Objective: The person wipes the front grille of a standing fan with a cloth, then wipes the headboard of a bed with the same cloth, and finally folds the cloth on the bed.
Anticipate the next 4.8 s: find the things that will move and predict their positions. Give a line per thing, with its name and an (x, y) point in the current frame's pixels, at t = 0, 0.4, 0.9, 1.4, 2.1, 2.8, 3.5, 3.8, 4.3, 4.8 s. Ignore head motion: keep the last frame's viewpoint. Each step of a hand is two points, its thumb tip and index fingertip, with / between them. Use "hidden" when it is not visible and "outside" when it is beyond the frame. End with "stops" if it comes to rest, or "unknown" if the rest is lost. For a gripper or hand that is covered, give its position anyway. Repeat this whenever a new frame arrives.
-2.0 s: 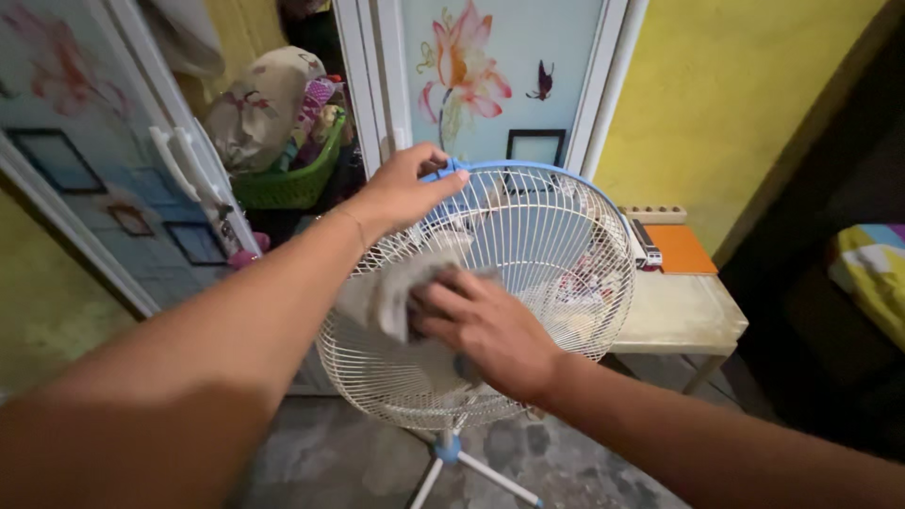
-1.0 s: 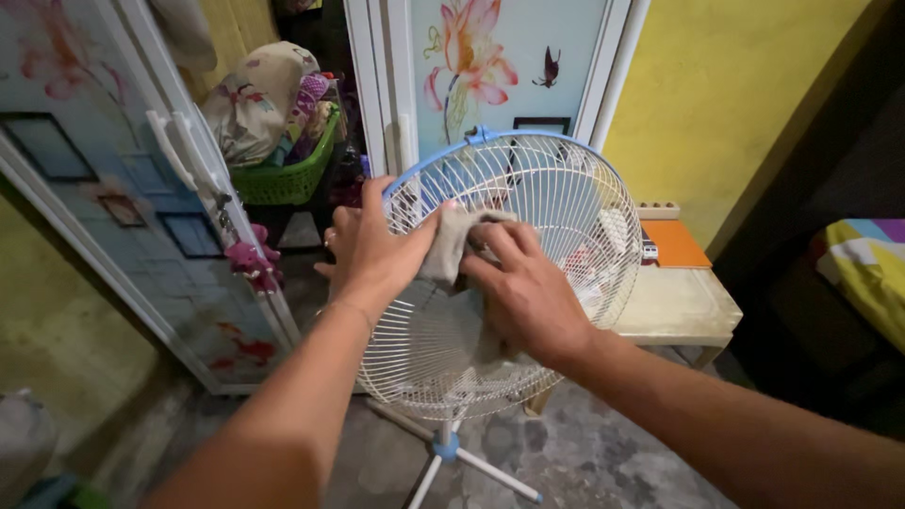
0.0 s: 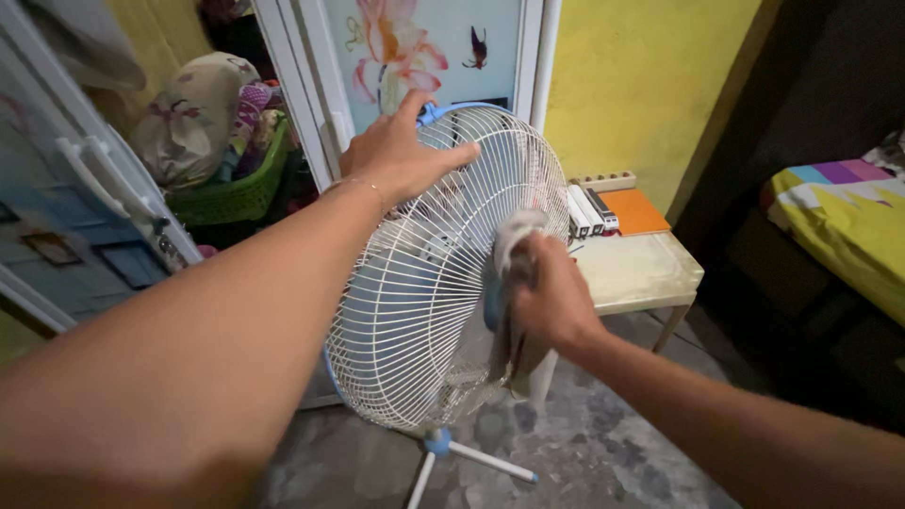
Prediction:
grey cleaning cloth: (520, 283) (521, 252) (516, 237) (554, 254) (507, 324) (543, 275) (583, 255) (537, 301) (532, 277) (521, 216)
white and blue standing fan: (450, 271) (448, 272) (424, 260) (429, 276) (421, 263) (419, 261) (419, 259) (420, 247) (399, 242) (384, 240)
left hand: (476, 158)/(426, 99) (481, 169)/(428, 115) (514, 142)/(473, 104) (546, 164)/(503, 121) (524, 167)/(498, 100) (546, 169)/(519, 87) (540, 168)/(531, 91) (535, 167)/(521, 91) (495, 158)/(482, 89) (482, 153)/(467, 89)
right hand: (522, 283)/(515, 252) (511, 244)/(518, 210) (501, 229)/(520, 197) (544, 248)/(569, 216) (512, 301)/(530, 263) (550, 269)/(570, 238) (582, 244)/(605, 223) (534, 305)/(561, 282) (521, 279)/(550, 250) (501, 233)/(524, 203)

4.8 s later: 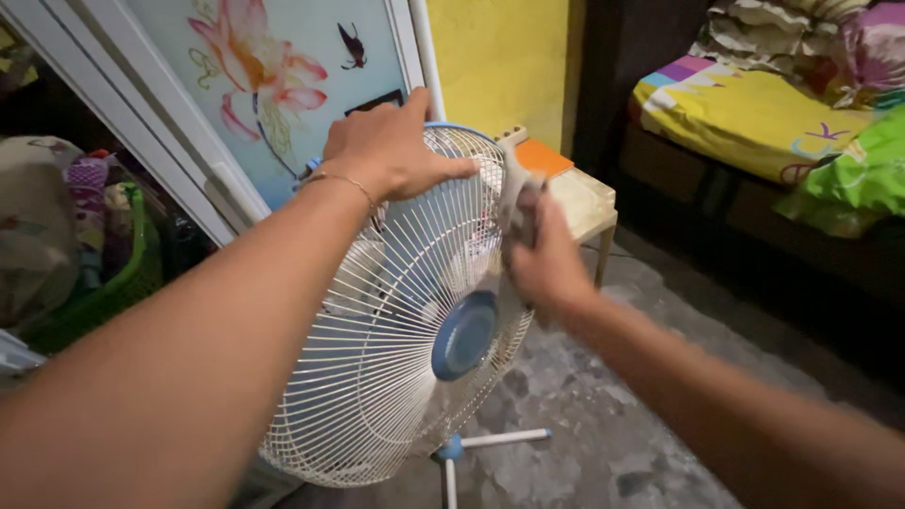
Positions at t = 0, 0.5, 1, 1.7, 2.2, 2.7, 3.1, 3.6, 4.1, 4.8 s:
grey cleaning cloth: (520, 219) (485, 153) (490, 168) (552, 262) (510, 219) (480, 252) (470, 231) (432, 324) (471, 367) (414, 392)
white and blue standing fan: (403, 308) (400, 305) (403, 302) (481, 270) (475, 283) (477, 281) (473, 286) stops
left hand: (476, 174)/(418, 112) (444, 147)/(385, 139) (461, 141)/(399, 136) (456, 182)/(428, 127) (419, 213)/(336, 160) (407, 227)/(338, 158) (394, 219)/(332, 167) (367, 213)/(342, 166) (410, 239)/(342, 169) (400, 241)/(336, 173)
right hand: (509, 244)/(516, 205) (483, 205)/(486, 166) (483, 230)/(482, 182) (530, 282)/(511, 260) (522, 259)/(497, 240) (523, 294)/(480, 281) (512, 263)/(474, 252) (492, 346)/(433, 341) (517, 371)/(473, 378) (507, 401)/(427, 401)

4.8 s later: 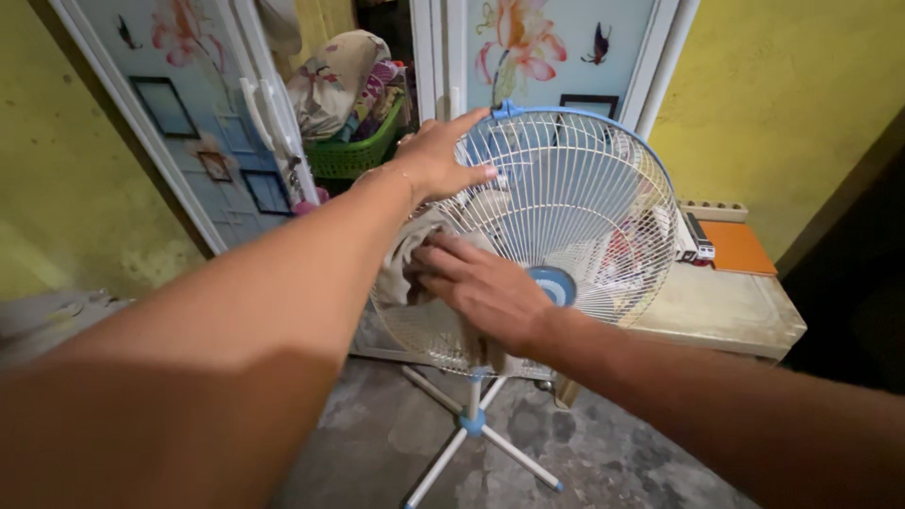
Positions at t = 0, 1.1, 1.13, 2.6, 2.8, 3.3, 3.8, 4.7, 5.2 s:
grey cleaning cloth: (427, 266) (567, 239) (586, 219) (601, 295) (580, 336) (554, 347) (560, 355) (498, 385) (532, 401)
left hand: (491, 177)/(484, 110) (519, 170)/(484, 108) (520, 173)/(481, 108) (537, 173)/(471, 114) (538, 177)/(476, 115) (544, 177)/(477, 116) (551, 177)/(482, 112) (545, 173)/(491, 117) (524, 181)/(466, 115)
right hand: (479, 323)/(430, 278) (587, 255)/(586, 210) (593, 235)/(598, 193) (602, 267)/(616, 262) (603, 311)/(611, 302) (591, 307)/(585, 304) (596, 311)/(584, 312) (500, 367)/(508, 349) (556, 379)/(545, 381)

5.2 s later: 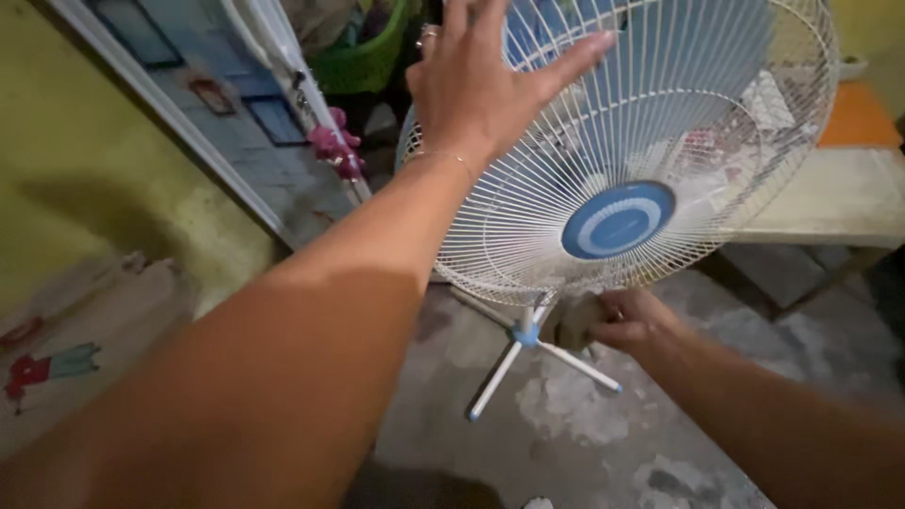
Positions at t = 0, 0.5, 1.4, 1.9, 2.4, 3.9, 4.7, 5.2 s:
grey cleaning cloth: (577, 320) (584, 312) (582, 293) (611, 279) (614, 248) (661, 186) (636, 249) (607, 237)
white and blue standing fan: (605, 141) (602, 126) (570, 138) (590, 137) (568, 147) (584, 138) (584, 139) (577, 146)
left hand: (597, 59)/outside (528, 163)/(410, 92) (547, 223)/(463, 274) (566, 211)/(529, 238) (564, 224)/(514, 270) (561, 227)/(466, 275) (527, 197)/(474, 264) (526, 190)/(475, 267)
right hand: (603, 295)/(591, 298) (618, 282)/(602, 279) (624, 279)/(613, 274) (651, 257)/(634, 252) (661, 223)/(638, 220) (622, 227)/(644, 192) (633, 253)/(642, 219) (636, 244)/(630, 207)

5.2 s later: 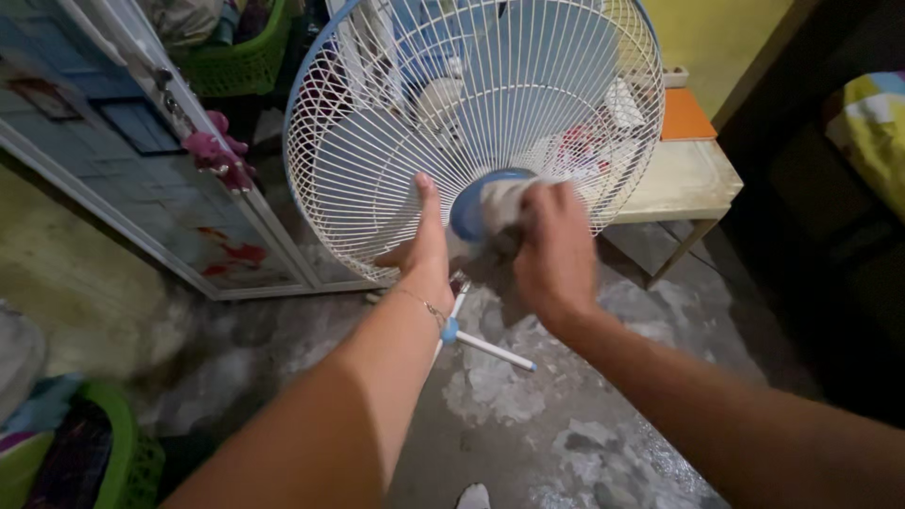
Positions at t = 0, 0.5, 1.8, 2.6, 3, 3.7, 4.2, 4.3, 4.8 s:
grey cleaning cloth: (506, 219) (514, 239) outside outside outside outside outside outside outside
left hand: (423, 177)/(383, 264) (446, 177)/(393, 262) outside outside outside outside outside outside outside
right hand: (534, 223)/(525, 187) (544, 253)/(528, 221) outside outside outside outside outside outside outside

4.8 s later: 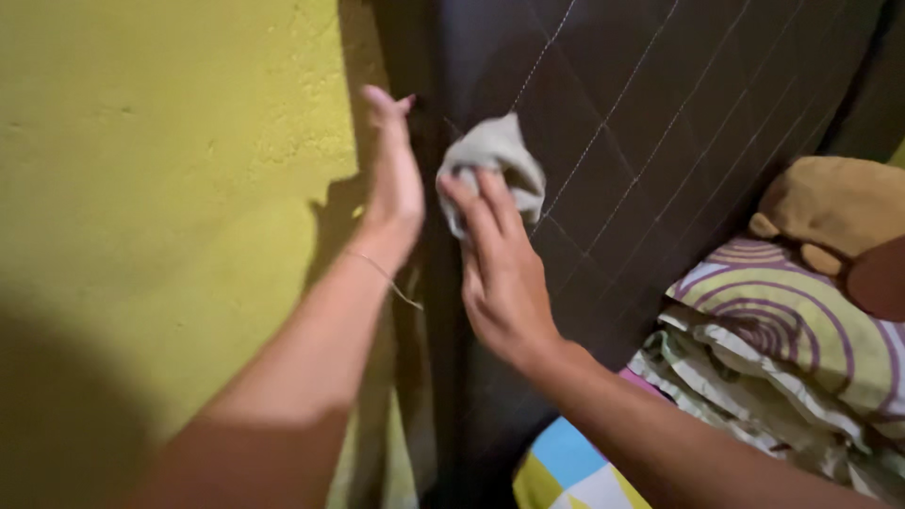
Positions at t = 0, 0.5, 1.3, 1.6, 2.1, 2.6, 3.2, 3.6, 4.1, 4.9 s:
grey cleaning cloth: (492, 173) (454, 240) (422, 292) (448, 159) (452, 91) (488, 69) outside outside outside outside
left hand: (359, 85)/(401, 79) (343, 153)/(374, 149) (337, 233)/(366, 246) (393, 154)/(387, 145) (397, 124)/(363, 110) (440, 98)/(366, 77) (434, 94)/(365, 72) outside outside outside
right hand: (479, 243)/(446, 181) (471, 304)/(428, 271) (445, 339)/(425, 326) (482, 191)/(472, 118) (461, 119)/(464, 54) (482, 137)/(496, 70) (475, 74)/outside (498, 25)/outside outside outside

